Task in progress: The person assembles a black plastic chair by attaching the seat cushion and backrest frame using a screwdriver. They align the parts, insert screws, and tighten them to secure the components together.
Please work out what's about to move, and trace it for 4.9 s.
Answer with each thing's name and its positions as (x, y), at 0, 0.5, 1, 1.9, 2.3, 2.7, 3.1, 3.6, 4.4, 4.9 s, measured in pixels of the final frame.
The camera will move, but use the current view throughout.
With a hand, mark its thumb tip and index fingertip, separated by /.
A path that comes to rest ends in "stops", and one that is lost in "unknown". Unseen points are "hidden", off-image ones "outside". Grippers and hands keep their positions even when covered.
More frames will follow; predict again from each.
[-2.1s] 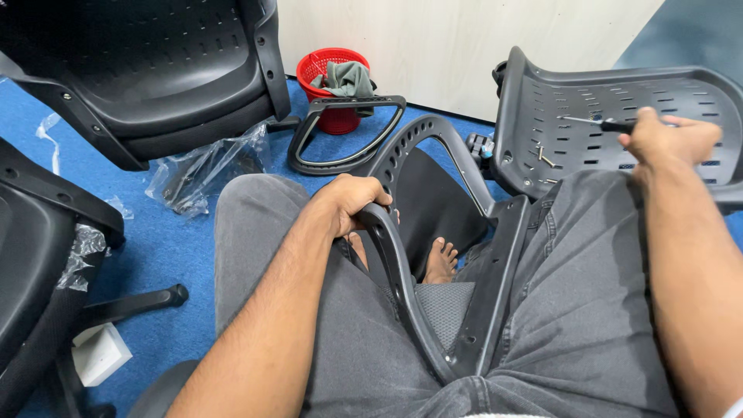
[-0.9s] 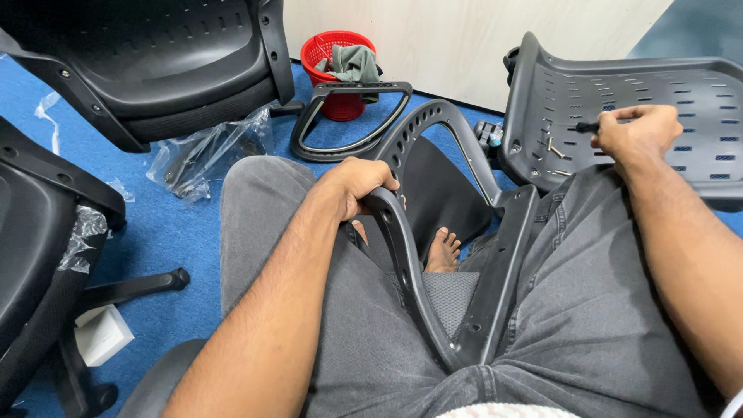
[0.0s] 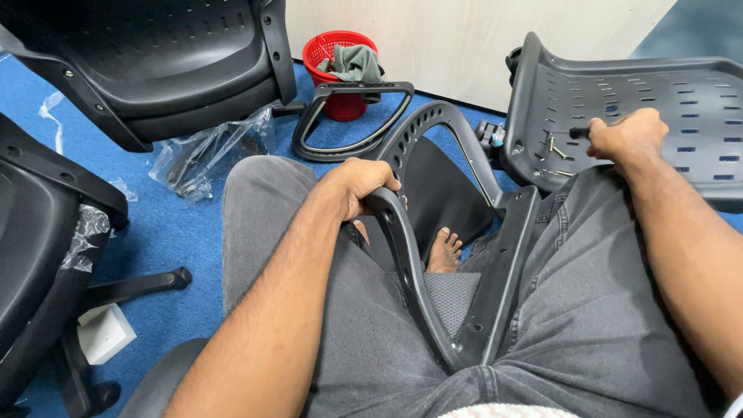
black plastic chair armrest frame: (397, 228) (396, 227) (398, 227) (400, 229) (400, 230) (400, 229) (398, 227) (392, 202) (360, 101) (386, 110)
black-handled screwdriver: (582, 134) (593, 125) (591, 129) (582, 133) (590, 124) (588, 116) (565, 101) (486, 159) (515, 136) (435, 154)
left hand: (393, 184)/(399, 186) (392, 185)/(398, 188) (394, 185)/(400, 186) (397, 186)/(402, 188) (396, 187)/(402, 190) (399, 184)/(403, 186) (396, 176)/(399, 183) (391, 149)/(394, 160) (378, 130)/(373, 130) (398, 139)/(392, 138)
right hand: (593, 126)/(602, 145) (613, 113)/(616, 131) (602, 123)/(618, 138) (583, 142)/(611, 135) (592, 126)/(616, 121) (595, 113)/(607, 118) (601, 90)/(601, 103) (523, 110)/(508, 132) (473, 114)/(474, 117) (385, 187)/(418, 145)

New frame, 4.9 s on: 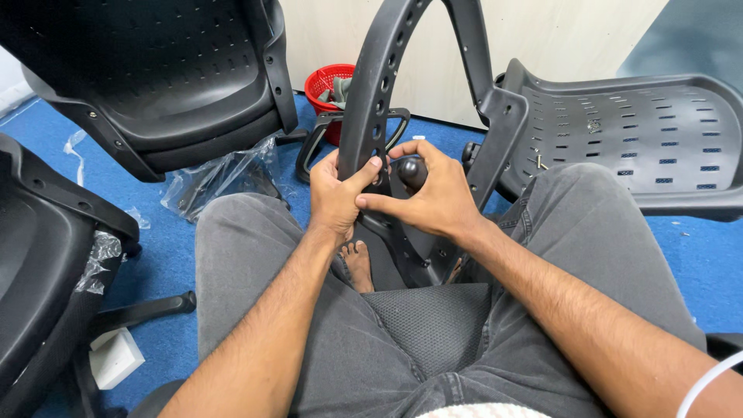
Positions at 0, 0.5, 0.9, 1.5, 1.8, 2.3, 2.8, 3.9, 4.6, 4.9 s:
black plastic chair armrest frame: (366, 134) (382, 129) (344, 179) (310, 171) (296, 175) (315, 174) stops
black-handled screwdriver: (410, 171) (403, 195) (384, 223) (415, 180) (448, 139) (418, 164) (418, 163) (417, 153) stops
left hand: (379, 159)/(374, 158) (390, 162)/(393, 148) (364, 142)/(353, 128) (340, 199)/(333, 184) (335, 205)/(326, 191) (348, 205)/(340, 190) stops
right hand: (365, 202)/(395, 163) (373, 208)/(386, 210) (361, 244)/(375, 228) (386, 191)/(412, 201) (413, 136)/(439, 159) (442, 133)/(433, 144) (437, 131)/(430, 140) (449, 114)/(437, 127) (448, 119)/(439, 124) (452, 123)/(441, 129)

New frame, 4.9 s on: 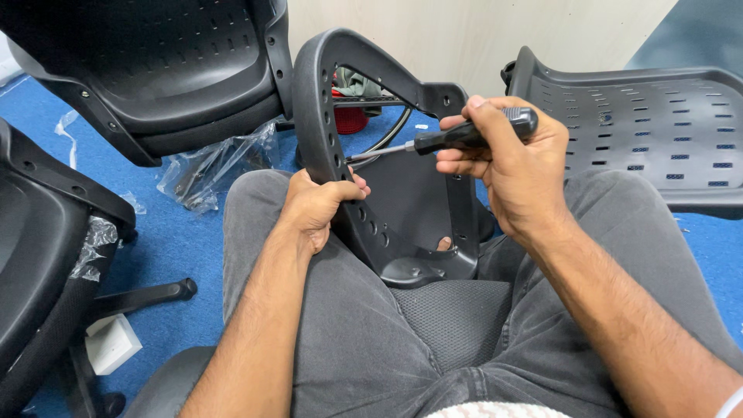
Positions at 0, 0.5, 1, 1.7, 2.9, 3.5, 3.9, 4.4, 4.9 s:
black-handled screwdriver: (441, 139) (441, 143) (430, 150) (439, 141) (433, 153) (436, 148) (438, 142) (437, 141) (431, 151)
right hand: (480, 104)/(467, 111) (480, 105)/(465, 119) (472, 101)/(459, 170) (461, 152)/(451, 123) (475, 114)/(473, 163) (467, 130)/(469, 112) (454, 150)/(456, 97) (454, 142)/(464, 86) (454, 145)/(456, 105)

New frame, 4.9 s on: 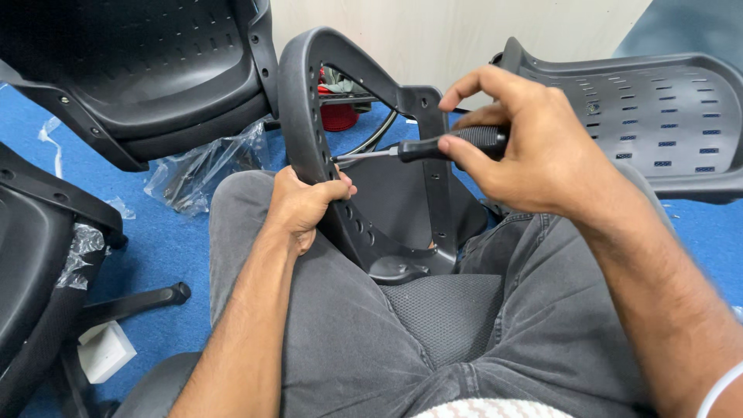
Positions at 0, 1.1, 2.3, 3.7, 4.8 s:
black plastic chair armrest frame: (313, 158) (312, 158) (316, 152) (318, 154) (332, 154)
black-handled screwdriver: (423, 149) (419, 163) (427, 139) (500, 104) (564, 143)
left hand: (350, 185)/(344, 178) (347, 183)/(342, 178) (351, 181)/(344, 173) (352, 184)/(346, 176) (365, 187)/(357, 177)
right hand: (446, 143)/(447, 102) (462, 139)/(459, 115) (445, 128)/(470, 86) (536, 114)/(555, 100) (570, 134)/(592, 144)

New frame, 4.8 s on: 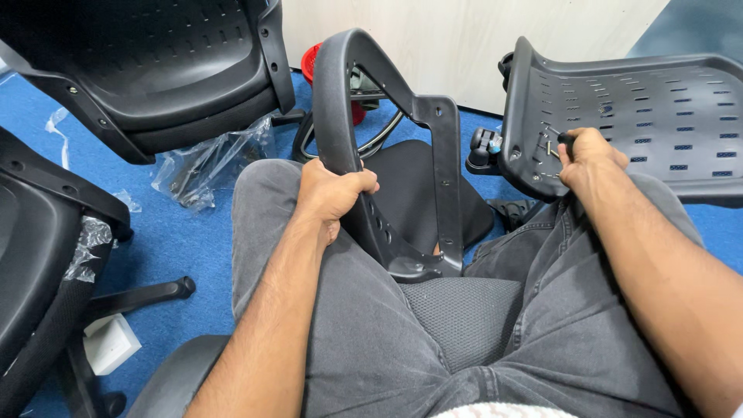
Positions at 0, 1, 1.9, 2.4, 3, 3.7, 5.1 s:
black plastic chair armrest frame: (341, 151) (343, 151) (344, 150) (344, 149) (344, 151) (347, 151) (350, 172)
black-handled screwdriver: (564, 138) (555, 141) (560, 146) (548, 146) (543, 150) (512, 125) (390, 184)
left hand: (375, 184)/(366, 174) (376, 182)/(367, 173) (378, 184)/(370, 174) (378, 184)/(369, 174) (378, 184)/(370, 175) (378, 185)/(368, 173) (362, 119)/(358, 130)
right hand: (570, 129)/(592, 139) (568, 149)/(566, 145) (561, 144)/(558, 144) (558, 150)/(566, 149) (548, 153)/(551, 152) (533, 126)/(522, 121) (362, 220)/(375, 216)

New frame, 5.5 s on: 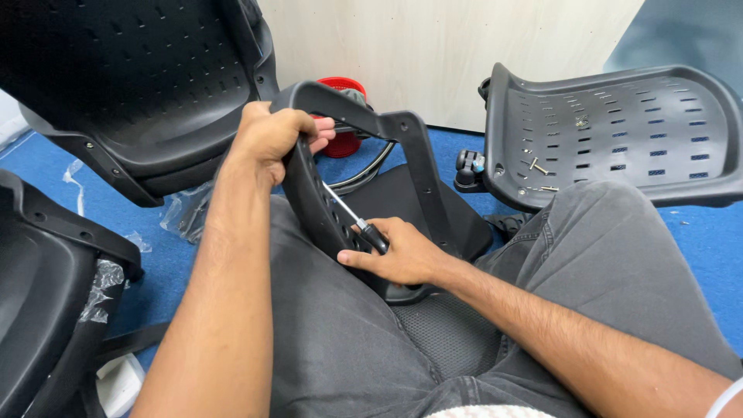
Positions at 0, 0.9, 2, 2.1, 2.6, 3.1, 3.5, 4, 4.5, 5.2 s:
black plastic chair armrest frame: (316, 207) (381, 220) (457, 173) (458, 171) (447, 217) (449, 216) (449, 216) (449, 213) (442, 213) (443, 211)
black-handled screwdriver: (362, 226) (421, 257) (487, 179) (492, 179) (447, 194) (456, 181) (452, 186) (442, 178) (444, 172) (448, 171)
left hand: (314, 126)/(305, 115) (354, 172)/(325, 160) (361, 193)/(346, 163) (364, 190)/(351, 162) (371, 209)/(367, 182) stops
right hand: (341, 262)/(360, 247) (403, 205)/(393, 232) (452, 185)/(463, 191) (452, 185)/(468, 190) (460, 211)/(451, 196) (485, 163)/(479, 165) (476, 169)/(470, 170) (466, 145)/(489, 187) (470, 183)/(450, 158) (471, 166)/(469, 149)

